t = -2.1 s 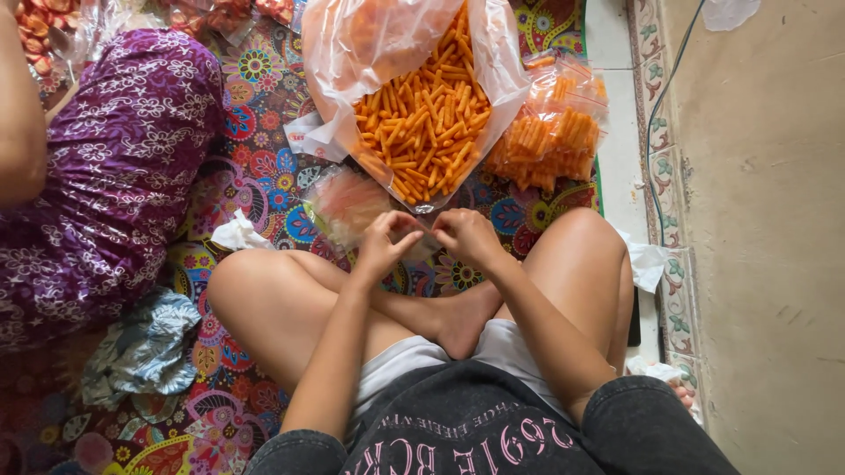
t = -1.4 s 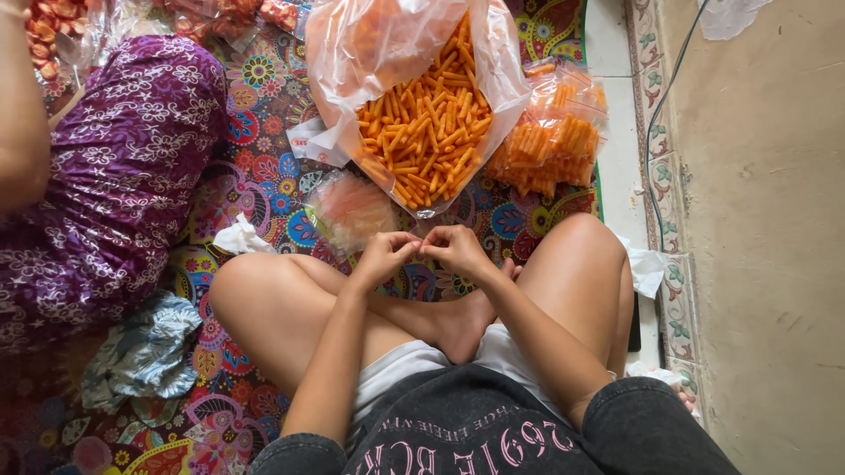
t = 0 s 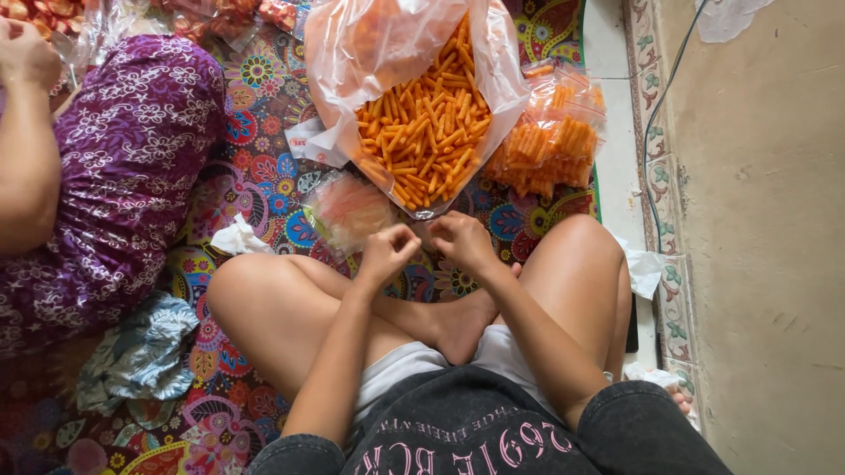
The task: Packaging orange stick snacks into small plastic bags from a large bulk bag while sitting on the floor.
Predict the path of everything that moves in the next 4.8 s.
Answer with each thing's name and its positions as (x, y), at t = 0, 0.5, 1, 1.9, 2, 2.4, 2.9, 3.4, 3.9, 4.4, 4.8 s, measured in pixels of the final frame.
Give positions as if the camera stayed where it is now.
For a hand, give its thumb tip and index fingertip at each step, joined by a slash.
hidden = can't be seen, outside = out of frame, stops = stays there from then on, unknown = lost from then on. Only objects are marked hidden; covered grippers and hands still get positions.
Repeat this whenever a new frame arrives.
small clear zip bag: (422, 245) (421, 270) (424, 263) (416, 256) (415, 253) (398, 238) (398, 235) (400, 236) (406, 245) stops
bunch of orange snack sticks: hidden hidden hidden hidden hidden hidden hidden (420, 187) (419, 232) (408, 244) (405, 249)
left hand: (418, 244)/(418, 244) (420, 223)/(440, 252) (417, 229)/(450, 239) (406, 213)/(439, 234) (403, 212)/(441, 222) (386, 199)/(420, 198) (379, 196)/(418, 198) (384, 198)/(422, 203) (405, 215)/(429, 222) (396, 208)/(426, 214) (398, 210)/(426, 212)
right hand: (436, 241)/(431, 236) (433, 263)/(429, 251) (432, 246)/(426, 246) (430, 218)/(429, 213) (438, 188)/(438, 182) (429, 134)/(418, 108) (430, 140)/(430, 128) (434, 191)/(427, 180) (432, 222)/(413, 219) (446, 215)/(423, 218) (444, 198)/(429, 197)

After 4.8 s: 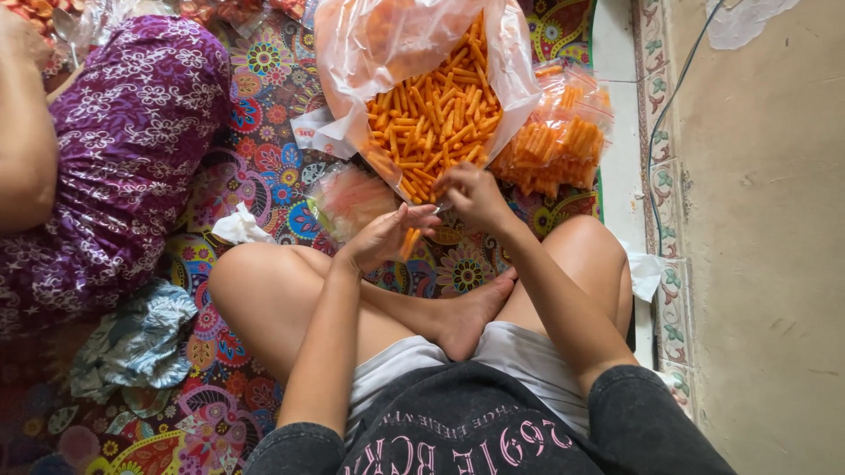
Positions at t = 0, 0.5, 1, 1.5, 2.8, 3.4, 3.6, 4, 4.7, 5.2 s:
bunch of orange snack sticks: hidden (428, 153) (406, 218) hidden hidden hidden hidden hidden hidden hidden
bunch of orange snack sticks: hidden hidden hidden hidden (419, 208) (404, 224) hidden hidden hidden hidden
left hand: (406, 202)/(433, 205) (383, 189)/(420, 192) (392, 190)/(426, 201) (391, 191)/(430, 203) (392, 191)/(429, 204) (387, 190)/(422, 197) (384, 190)/(420, 200) (384, 185)/(426, 199) stops
right hand: (452, 192)/(437, 190) (421, 163)/(427, 158) (414, 210)/(412, 203) (421, 178)/(417, 198) (438, 201)/(423, 196) (408, 202)/(405, 213) (406, 203)/(410, 226) (428, 140)/(429, 132) (418, 120)/(420, 119) (415, 134)/(421, 128)

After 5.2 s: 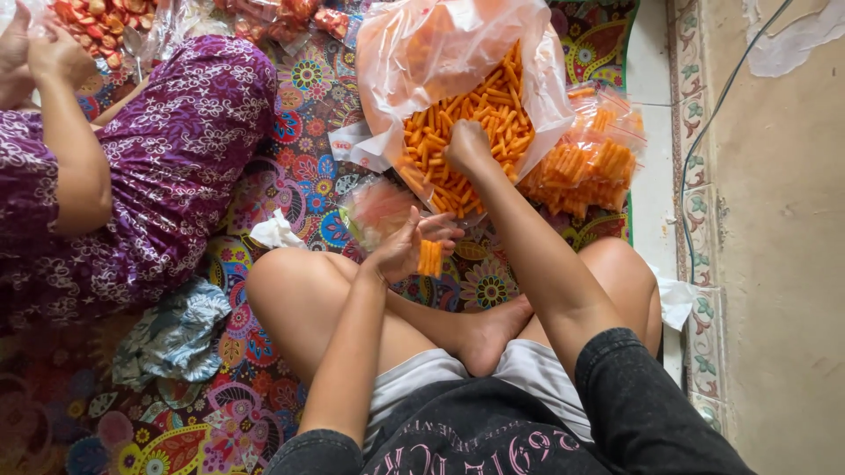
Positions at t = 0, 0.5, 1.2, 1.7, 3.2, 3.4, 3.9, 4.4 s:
bunch of orange snack sticks: hidden (478, 159) (450, 233) (447, 233) hidden hidden hidden hidden
left hand: (412, 203)/(453, 214) (410, 204)/(447, 211) (420, 211)/(451, 228) (424, 213)/(456, 231) (414, 212)/(450, 227) (413, 212)/(451, 228) (414, 216)/(451, 232) (415, 211)/(447, 226)
right hand: (447, 152)/(454, 146) (479, 162)/(476, 157) (467, 231)/(461, 222) (461, 229)/(456, 218) (426, 246)/(428, 242) (434, 236)/(434, 239) (426, 249)/(422, 241) (431, 249)/(438, 242)

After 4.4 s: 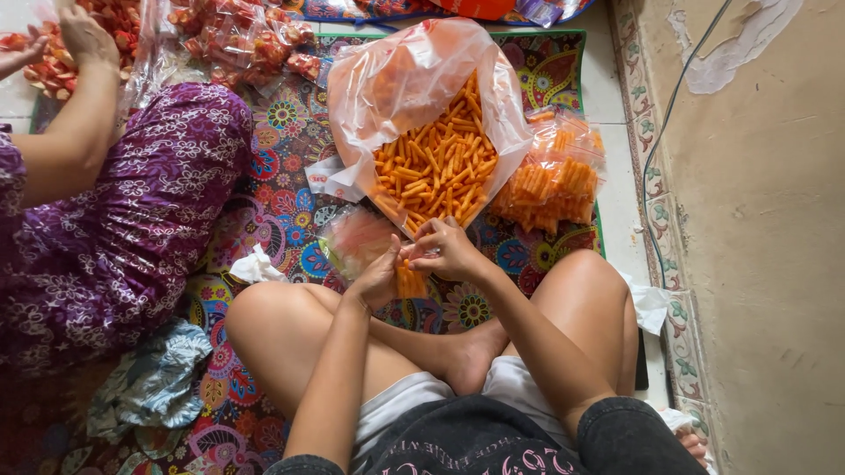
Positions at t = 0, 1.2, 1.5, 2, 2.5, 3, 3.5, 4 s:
right hand: (409, 268)/(415, 261) (407, 262)/(405, 257) (420, 214)/(419, 206) (448, 215)/(453, 186) (462, 188)/(460, 174) (467, 182)/(465, 163) (454, 180)/(448, 176) (440, 200)/(444, 200)

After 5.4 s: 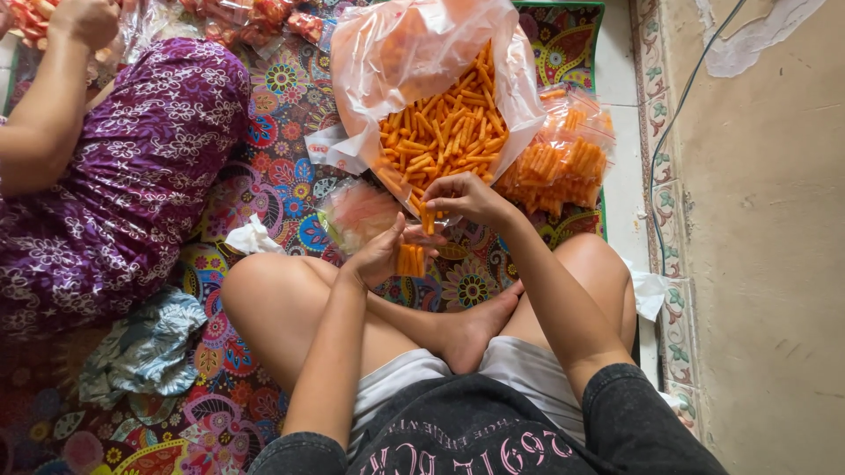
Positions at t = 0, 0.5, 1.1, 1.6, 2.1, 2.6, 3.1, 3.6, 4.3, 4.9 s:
small clear zip bag: (412, 253) (413, 254) (414, 254) (414, 255) (414, 259) (412, 255) (404, 259) (428, 233) stops
bunch of orange snack sticks: (428, 218) (412, 230) (413, 236) hidden hidden hidden hidden hidden hidden hidden
left hand: (399, 208)/(436, 225) (393, 207)/(430, 222) (395, 212)/(428, 220) (394, 211)/(425, 212) (415, 223)/(432, 217) (405, 219)/(426, 220) (405, 218)/(420, 215) (415, 223)/(428, 218) (409, 211)/(426, 204) (420, 228)/(424, 208)
right hand: (424, 209)/(423, 205) (412, 221)/(410, 214) (412, 220)/(416, 216) (406, 236)/(407, 228) (420, 224)/(413, 216) (417, 217)/(414, 218) (414, 229)/(413, 227) (444, 222)/(446, 216) (454, 215)/(450, 207) (444, 219)/(445, 208)

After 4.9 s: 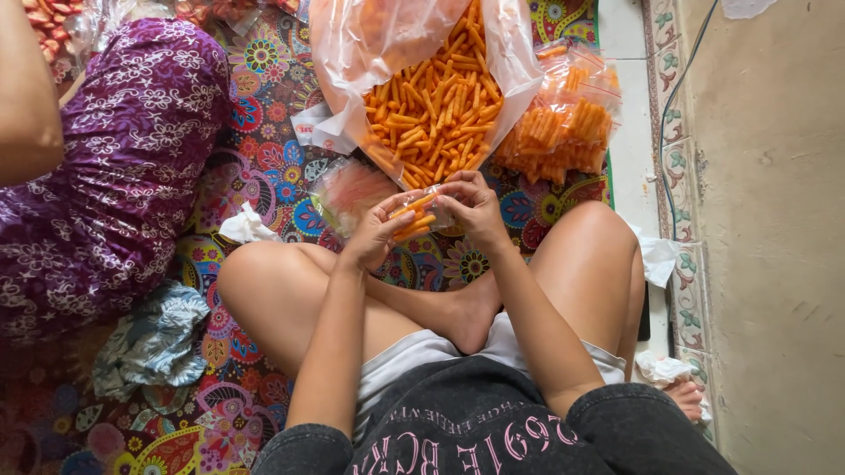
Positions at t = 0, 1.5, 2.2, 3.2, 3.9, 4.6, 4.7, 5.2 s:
small clear zip bag: (416, 215) (410, 211) (405, 216) (412, 229) (415, 216) (565, 184) (569, 186) (493, 187)
left hand: (412, 212)/(416, 191) (407, 208)/(401, 185) (399, 201)/(400, 179) (420, 212)/(418, 197) (404, 201)/(404, 198) (381, 199)/(383, 202) (383, 200)/(382, 204) (370, 216)/(363, 208)
right hand: (436, 202)/(437, 191) (440, 211)/(419, 194) (420, 218)/(420, 210) (424, 211)/(425, 200) (435, 202)/(434, 198) (581, 178)/(579, 178) (586, 178)/(584, 179) (522, 187)/(533, 186)

